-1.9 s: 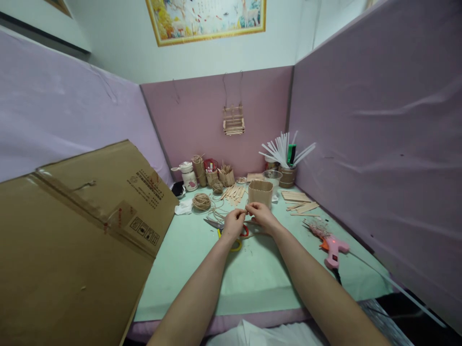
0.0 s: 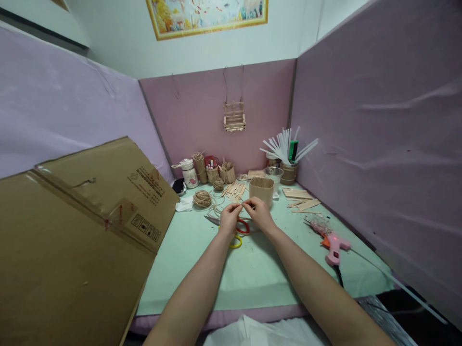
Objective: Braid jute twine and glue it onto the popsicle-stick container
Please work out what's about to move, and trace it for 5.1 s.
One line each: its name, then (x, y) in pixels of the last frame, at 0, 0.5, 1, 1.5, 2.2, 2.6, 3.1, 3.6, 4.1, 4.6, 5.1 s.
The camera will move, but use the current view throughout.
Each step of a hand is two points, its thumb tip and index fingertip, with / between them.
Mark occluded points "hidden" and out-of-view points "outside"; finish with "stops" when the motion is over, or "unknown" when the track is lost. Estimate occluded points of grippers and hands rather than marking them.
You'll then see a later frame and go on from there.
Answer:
bunch of jute twine strands: (242, 205) (243, 206) (245, 207) (254, 213) (249, 212) (244, 210) (234, 212) (252, 212) (256, 223) (245, 214) (237, 208)
left hand: (244, 205)/(241, 205) (243, 205)/(240, 205) (246, 208)/(246, 213) (255, 214)/(254, 220) (249, 208)/(249, 207) (243, 204)/(243, 201) (225, 199)/(224, 196) (218, 198)/(217, 196) (230, 201)/(226, 199) (245, 204)/(245, 207) (230, 198)/(236, 199)
right hand: (244, 203)/(243, 207) (243, 203)/(243, 206) (244, 202)/(246, 206) (253, 199)/(254, 203) (251, 198)/(254, 203) (247, 200)/(247, 202) (238, 217)/(237, 218) (281, 219)/(281, 224) (281, 241)/(284, 247) (248, 221)/(248, 221) (245, 221)/(248, 218)

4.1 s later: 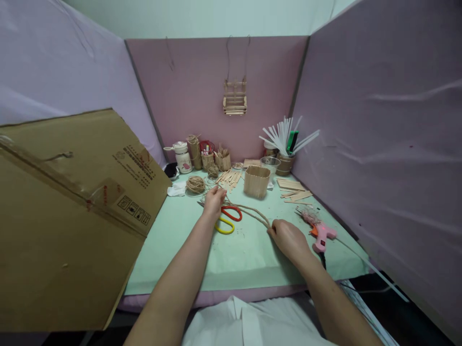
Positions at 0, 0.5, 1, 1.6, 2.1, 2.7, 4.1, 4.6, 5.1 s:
bunch of jute twine strands: (249, 210) (238, 202) (231, 195) (242, 195) (246, 197) (247, 199) (239, 200) (237, 194) (238, 192)
left hand: (224, 188)/(221, 186) (240, 191)/(239, 195) (225, 185)/(231, 187) (246, 194)/(244, 197) (248, 196)/(248, 194) (248, 195)/(246, 197) (229, 187)/(229, 188) (206, 182)/(205, 182) (200, 181)/(199, 181)
right hand: (271, 229)/(274, 235) (242, 208)/(241, 209) (239, 208)/(242, 206) (246, 202)/(250, 198) (254, 200)/(251, 200) (254, 204)/(252, 205) (249, 206)/(249, 209) (259, 200)/(261, 201) (265, 198)/(271, 199)

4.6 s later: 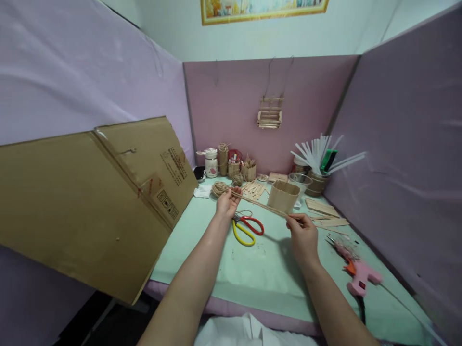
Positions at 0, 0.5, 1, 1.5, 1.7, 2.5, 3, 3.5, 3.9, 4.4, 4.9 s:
bunch of jute twine strands: (263, 206) (264, 204) (268, 208) (284, 213) (284, 211) (280, 211) (277, 211) (278, 212) (278, 210) (275, 211) (269, 214)
left hand: (232, 188)/(232, 188) (227, 186)/(227, 186) (225, 184)/(226, 188) (228, 185)/(230, 185) (231, 183)/(232, 183) (225, 182)/(225, 182) (224, 183)/(224, 182) (226, 182)/(224, 185) (228, 182)/(227, 181) (225, 181)/(223, 181) (220, 184)/(218, 184)
right hand: (286, 216)/(289, 218) (294, 215)/(300, 217) (299, 214)/(305, 217) (329, 228)/(337, 231) (333, 229)/(343, 233) (328, 232)/(337, 234) (322, 232)/(331, 234) (323, 234)/(331, 235) (322, 235)/(329, 235) (318, 233)/(326, 235) unknown

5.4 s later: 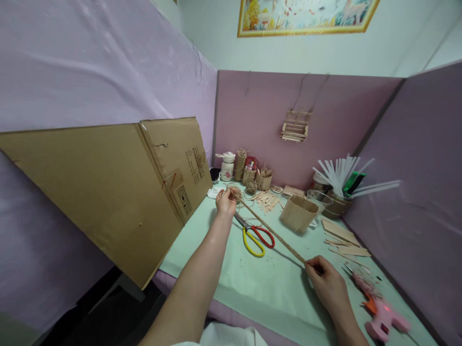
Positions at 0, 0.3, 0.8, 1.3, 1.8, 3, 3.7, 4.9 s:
bunch of jute twine strands: (271, 231) (270, 240) (276, 217) (276, 250) (277, 249) (276, 250) (266, 225) (282, 236)
left hand: (231, 188)/(224, 189) (239, 185)/(231, 185) (278, 213)/(271, 198) (268, 209)/(260, 194) (267, 207)/(261, 197) (281, 218)/(275, 213) (271, 210)/(266, 206) (259, 195)/(256, 191)
right hand: (307, 263)/(308, 267) (304, 264)/(306, 267) (279, 215)/(280, 218) (312, 220)/(311, 228) (311, 220)/(311, 226) (292, 215)/(284, 216) (266, 229)/(267, 234) (259, 236)/(257, 233)

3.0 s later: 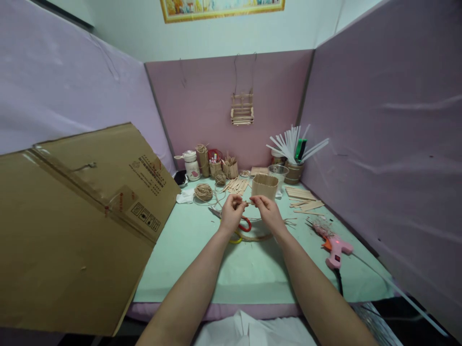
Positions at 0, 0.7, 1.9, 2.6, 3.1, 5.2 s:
red and yellow handled scissors: (238, 226) (238, 226) (229, 227) (250, 257) (259, 248) hidden
bunch of jute twine strands: (249, 234) (237, 214) (252, 219) (241, 216) (240, 216) (229, 227)
left hand: (247, 202)/(241, 200) (237, 198)/(233, 196) (223, 188)/(219, 185) (216, 174)/(214, 171) (219, 180)/(215, 178) (225, 194)/(220, 192)
right hand: (254, 197)/(249, 200) (237, 218)/(240, 222) (234, 226)/(232, 224) (265, 266)/(260, 256) (268, 281)/(267, 255) unknown

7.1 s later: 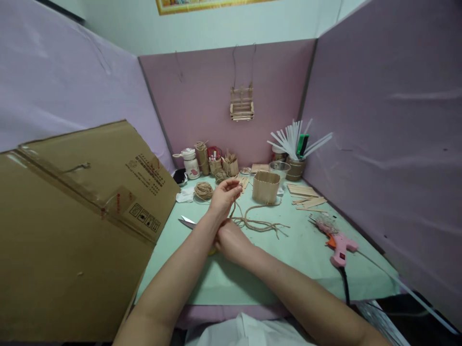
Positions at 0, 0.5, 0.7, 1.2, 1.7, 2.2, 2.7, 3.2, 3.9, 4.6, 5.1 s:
red and yellow handled scissors: (216, 241) (198, 230) stops
bunch of jute twine strands: (247, 220) (241, 212) (239, 213) (240, 210) (241, 211) (242, 214) (242, 216) (242, 210) (228, 193) (226, 235) (232, 225)
left hand: (244, 186)/(238, 182) (239, 200)/(238, 197) (238, 201)/(239, 200) (237, 205)/(241, 205) (240, 202)/(236, 200) (244, 205)/(237, 204) (243, 205)/(239, 204) (241, 196)/(242, 199) (182, 175)/(182, 174) (196, 186)/(195, 187) (238, 204)/(238, 204)

